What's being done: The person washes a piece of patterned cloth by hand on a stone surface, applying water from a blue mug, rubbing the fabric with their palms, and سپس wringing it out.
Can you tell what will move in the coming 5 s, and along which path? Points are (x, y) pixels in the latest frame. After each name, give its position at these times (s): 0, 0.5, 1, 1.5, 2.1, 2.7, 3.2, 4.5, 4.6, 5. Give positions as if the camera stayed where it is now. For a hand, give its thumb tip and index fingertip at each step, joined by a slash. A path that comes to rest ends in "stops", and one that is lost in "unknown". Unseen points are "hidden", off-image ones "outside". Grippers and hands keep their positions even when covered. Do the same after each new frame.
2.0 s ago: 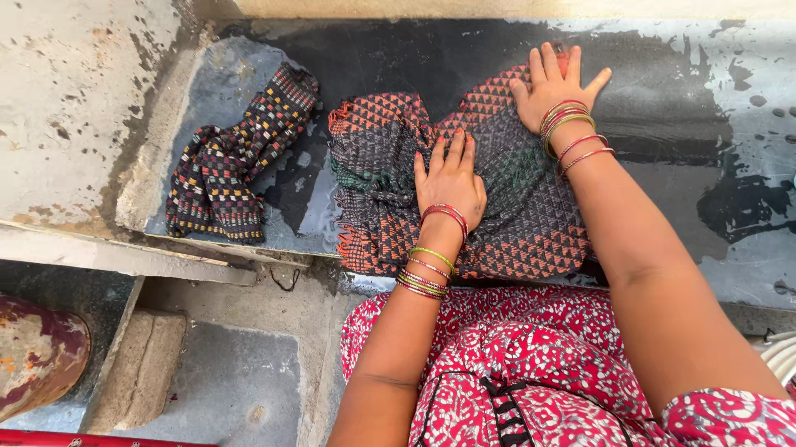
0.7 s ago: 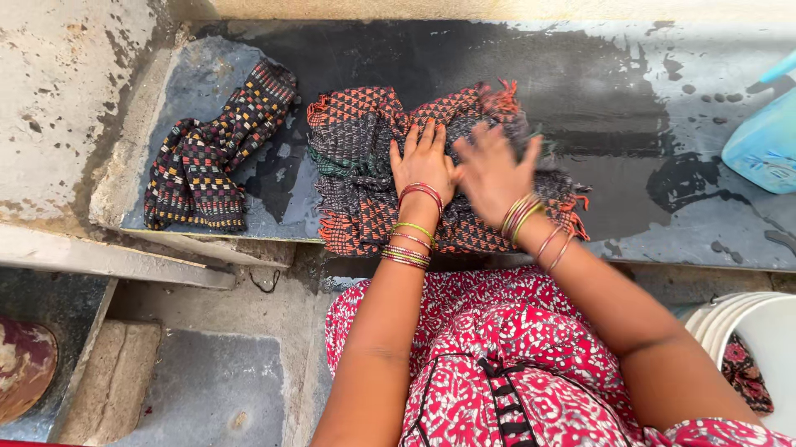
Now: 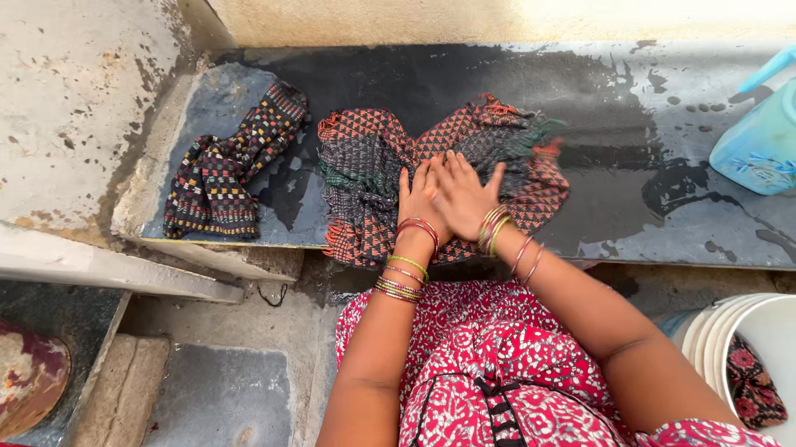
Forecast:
orange, grey and green triangle-patterned cloth: (442, 184) (442, 180) (437, 172) (446, 173) (430, 186) (446, 178) (442, 14) (416, 138) (414, 133) (416, 127)
left hand: (462, 205)/(446, 162) (460, 195)/(447, 159) (454, 180)/(434, 149) (455, 186)/(433, 151) (384, 153)/(355, 130) (403, 123)/(383, 104) (383, 33)/(366, 31) (379, 236)/(359, 233) (378, 228)/(360, 214) (366, 226)/(349, 195)
right hand: (447, 182)/(453, 152) (449, 176)/(450, 151) (442, 137)/(445, 114) (452, 104)/(476, 75) (407, 178)/(422, 111) (455, 111)/(457, 94) unknown

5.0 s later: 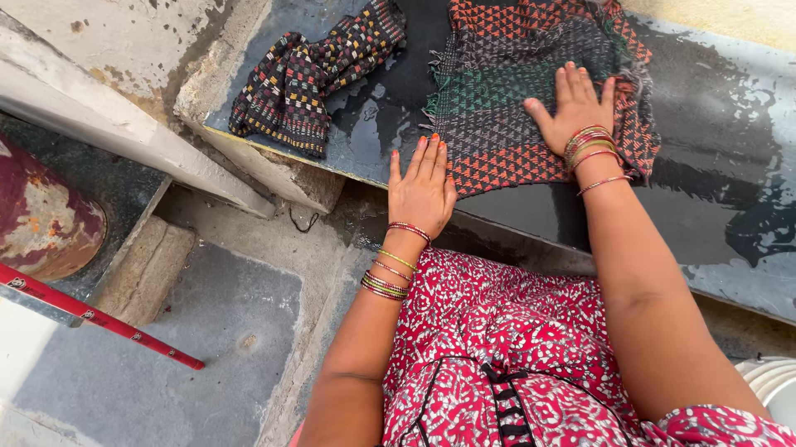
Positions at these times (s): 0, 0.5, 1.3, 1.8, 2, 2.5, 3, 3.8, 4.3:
orange, grey and green triangle-patterned cloth: (537, 93) (546, 93) (543, 95) (556, 101) (556, 94) (553, 102) (553, 108) (562, 107) (558, 112)
left hand: (448, 181)/(441, 144) (451, 187)/(434, 138) (451, 189)/(441, 139) (454, 185)/(449, 143) (464, 179)/(441, 133) (464, 173)/(459, 149) (465, 178)/(447, 142) (525, 159)/(518, 122) (515, 195)/(506, 158)
right hand: (523, 101)/(552, 63) (444, 116)/(432, 94) (512, 88)/(529, 58) (556, 98)/(571, 71) (478, 141)/(489, 105) (539, 155)/(554, 120) (476, 190)/(492, 150) (538, 174)/(529, 168) (552, 134)/(564, 103)

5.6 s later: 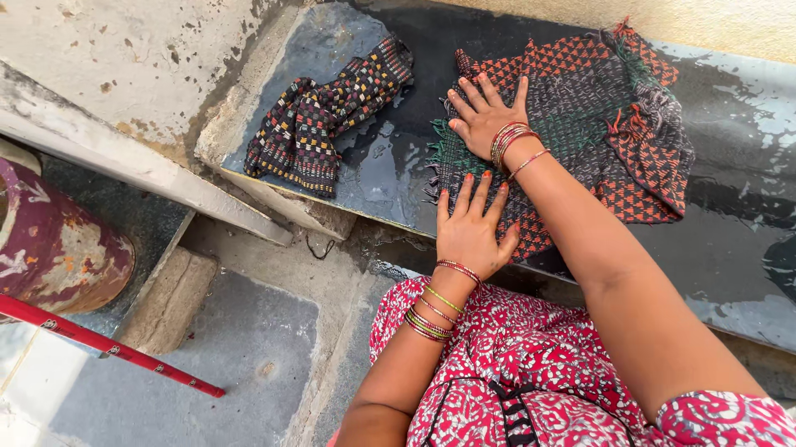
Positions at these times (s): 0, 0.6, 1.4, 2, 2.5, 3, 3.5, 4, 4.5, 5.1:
orange, grey and green triangle-patterned cloth: (560, 139) (555, 135) (576, 184) (570, 179) (572, 171) (581, 168) (577, 166) (578, 165) (575, 175) (567, 173)
left hand: (514, 227)/(502, 187) (511, 221)/(501, 180) (538, 191)/(518, 186) (515, 161)/(489, 120) (507, 179)/(475, 131) (499, 166)/(452, 124) (512, 175)/(476, 131) (498, 175)/(473, 142) (493, 167)/(469, 134) (497, 166)/(453, 126)
right hand: (451, 128)/(448, 99) (536, 89)/(550, 61) (562, 151)/(572, 121) (515, 162)/(522, 129) (519, 129)/(532, 95) (455, 114)/(449, 83) (504, 104)/(500, 74) (449, 101)/(443, 80) (459, 151)/(458, 107) (460, 173)/(445, 131)

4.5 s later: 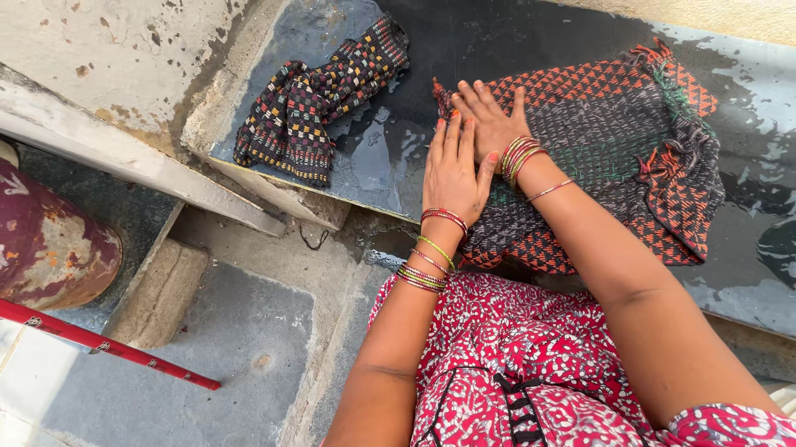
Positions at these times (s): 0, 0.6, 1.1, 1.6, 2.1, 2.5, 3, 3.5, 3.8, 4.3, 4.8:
orange, grey and green triangle-patterned cloth: (577, 161) (569, 160) (567, 160) (570, 162) (567, 168) (577, 175) (534, 158) (485, 149) (486, 154) (499, 157) (507, 156)
left hand: (493, 154)/(468, 120) (497, 153)/(451, 113) (479, 154)/(453, 122) (475, 155)/(452, 127) (483, 155)/(459, 127) (500, 204)/(487, 159) (433, 124)/(425, 113) (475, 119)/(454, 91) (500, 152)/(473, 113) (536, 134)/(528, 105) (597, 86)/(596, 77)
right hand: (458, 138)/(457, 93) (459, 161)/(443, 118) (465, 131)/(466, 106) (500, 105)/(515, 77) (540, 119)/(560, 84) (507, 172)/(512, 139) (453, 127)/(452, 112) (460, 129)/(464, 99) (516, 131)/(529, 99) (609, 150)/(621, 126) (643, 181)/(660, 168)

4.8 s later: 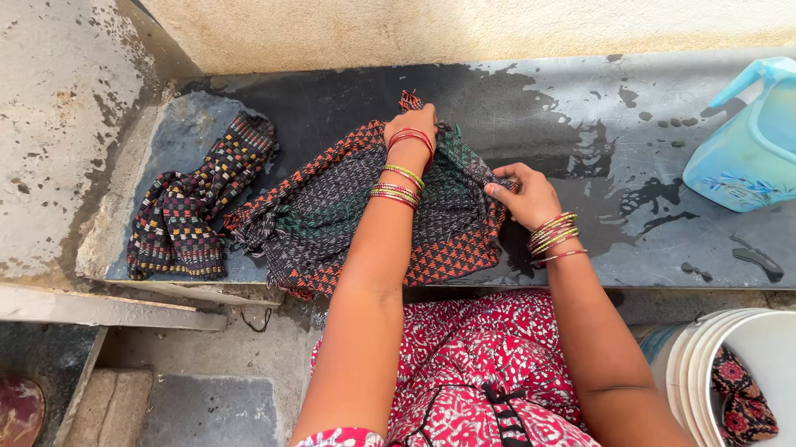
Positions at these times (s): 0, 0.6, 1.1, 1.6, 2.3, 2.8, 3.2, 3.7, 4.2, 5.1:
orange, grey and green triangle-patterned cloth: (379, 201) (428, 182) (424, 181) (415, 185) (415, 187) (420, 177) (418, 182) (423, 178) (424, 178) (428, 183)
left hand: (428, 124)/(427, 117) (559, 97)/(558, 65) (406, 218)/(390, 178) (404, 213)/(387, 184) (421, 219)/(382, 187) (405, 200)/(367, 174) (369, 174)/(351, 155) (385, 210)/(367, 180) (382, 212)/(369, 184) (377, 203)/(364, 179)
right hand: (488, 189)/(499, 173) (599, 157)/(617, 140) (395, 214)/(396, 183) (487, 179)/(510, 152) (463, 182)/(485, 155) (445, 146)/(458, 118) (404, 166)/(402, 137) (348, 182)/(343, 162) (347, 193)/(342, 174) (428, 123)/(436, 100)

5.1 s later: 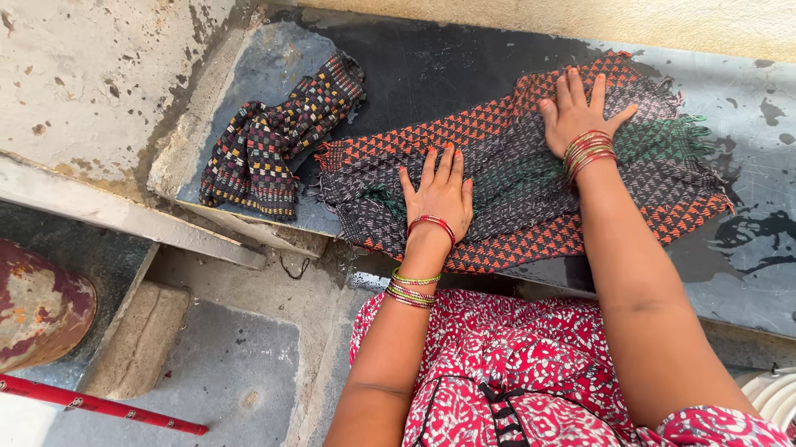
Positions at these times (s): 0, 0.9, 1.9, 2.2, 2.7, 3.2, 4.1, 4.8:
orange, grey and green triangle-patterned cloth: (522, 171) (512, 187) (512, 189) (511, 185) (513, 181) (509, 186) (508, 188) (500, 159)
left hand: (465, 180)/(455, 151) (515, 165)/(510, 126) (509, 168)/(508, 133) (509, 164)/(508, 130) (509, 171)/(510, 133) (510, 164)/(508, 131) (527, 159)/(512, 134) (508, 99)/(510, 92)
right hand: (540, 103)/(554, 78) (532, 114)/(526, 102) (602, 87)/(625, 67) (520, 153)/(529, 116) (492, 151)/(493, 120) (512, 131)/(521, 104) (569, 177)/(588, 144) (528, 122)/(550, 93)

